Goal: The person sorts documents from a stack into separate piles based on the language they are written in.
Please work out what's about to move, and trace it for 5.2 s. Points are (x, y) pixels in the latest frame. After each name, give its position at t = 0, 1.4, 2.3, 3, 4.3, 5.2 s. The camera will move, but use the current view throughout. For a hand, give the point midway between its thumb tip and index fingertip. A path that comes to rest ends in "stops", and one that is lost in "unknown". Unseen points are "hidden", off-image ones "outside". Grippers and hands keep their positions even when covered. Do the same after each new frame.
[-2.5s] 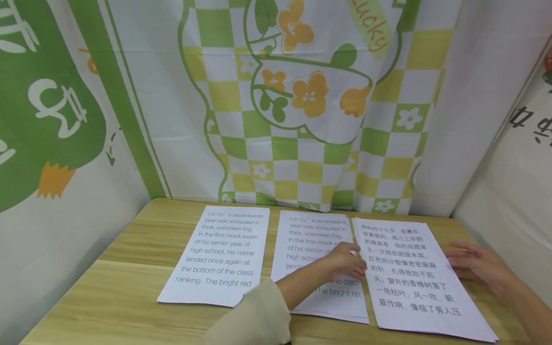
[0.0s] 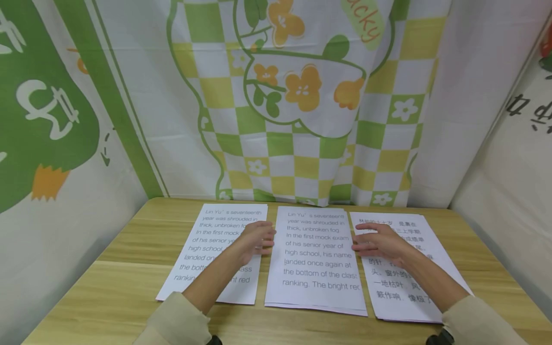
white sheet with English text: (314, 255) (314, 253) (315, 252) (315, 254) (313, 253) (270, 246)
left hand: (266, 226) (264, 225) (268, 227) (269, 232) (266, 224) (229, 217)
right hand: (346, 231) (344, 230) (338, 233) (342, 230) (341, 224) (301, 219)

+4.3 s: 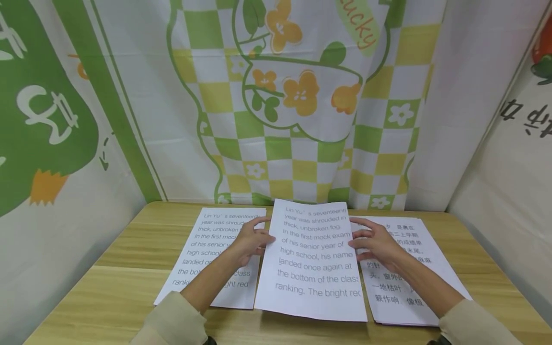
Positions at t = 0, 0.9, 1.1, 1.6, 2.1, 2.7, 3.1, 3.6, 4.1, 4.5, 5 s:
white sheet with English text: (311, 257) (269, 249) (258, 251) (235, 256) (225, 254) (220, 256) stops
left hand: (265, 227) (227, 221) (220, 222) (201, 225) (187, 228) (184, 234) (182, 232) (203, 224) (237, 225) (247, 231) (253, 234)
right hand: (339, 227) (300, 223) (288, 224) (268, 230) (261, 235) (259, 234) (257, 234) (264, 234) (308, 227) (340, 226) (349, 233)

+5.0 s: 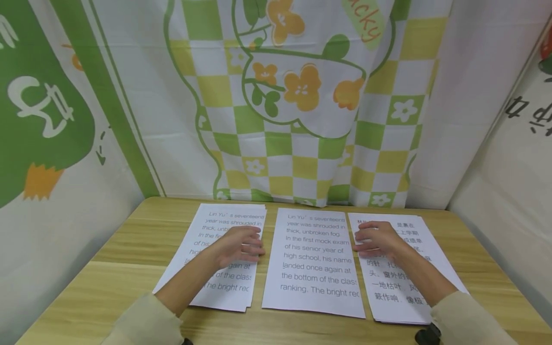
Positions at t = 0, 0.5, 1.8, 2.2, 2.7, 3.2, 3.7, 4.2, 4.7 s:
white sheet with English text: (312, 258) (312, 258) (313, 258) (315, 260) (316, 256) (322, 252) (323, 255) (325, 260) (318, 259)
left hand: (252, 231) (255, 232) (257, 235) (259, 236) (260, 231) (268, 235) (272, 236) (275, 236) (269, 231)

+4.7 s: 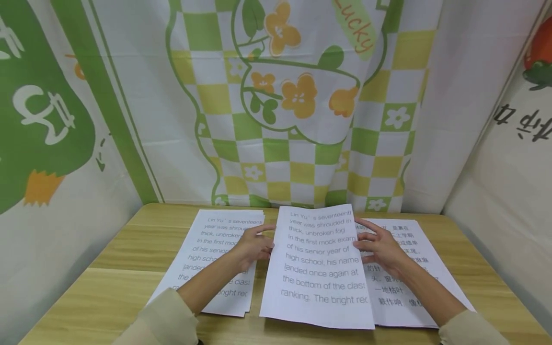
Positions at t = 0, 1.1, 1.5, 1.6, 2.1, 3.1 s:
white sheet with English text: (316, 263) (277, 252) (263, 251) (260, 251) (248, 255) hidden
left hand: (267, 235) (231, 227) (218, 227) (216, 228) (205, 230) unknown
right hand: (345, 228) (309, 222) (298, 223) (296, 224) (282, 228) unknown

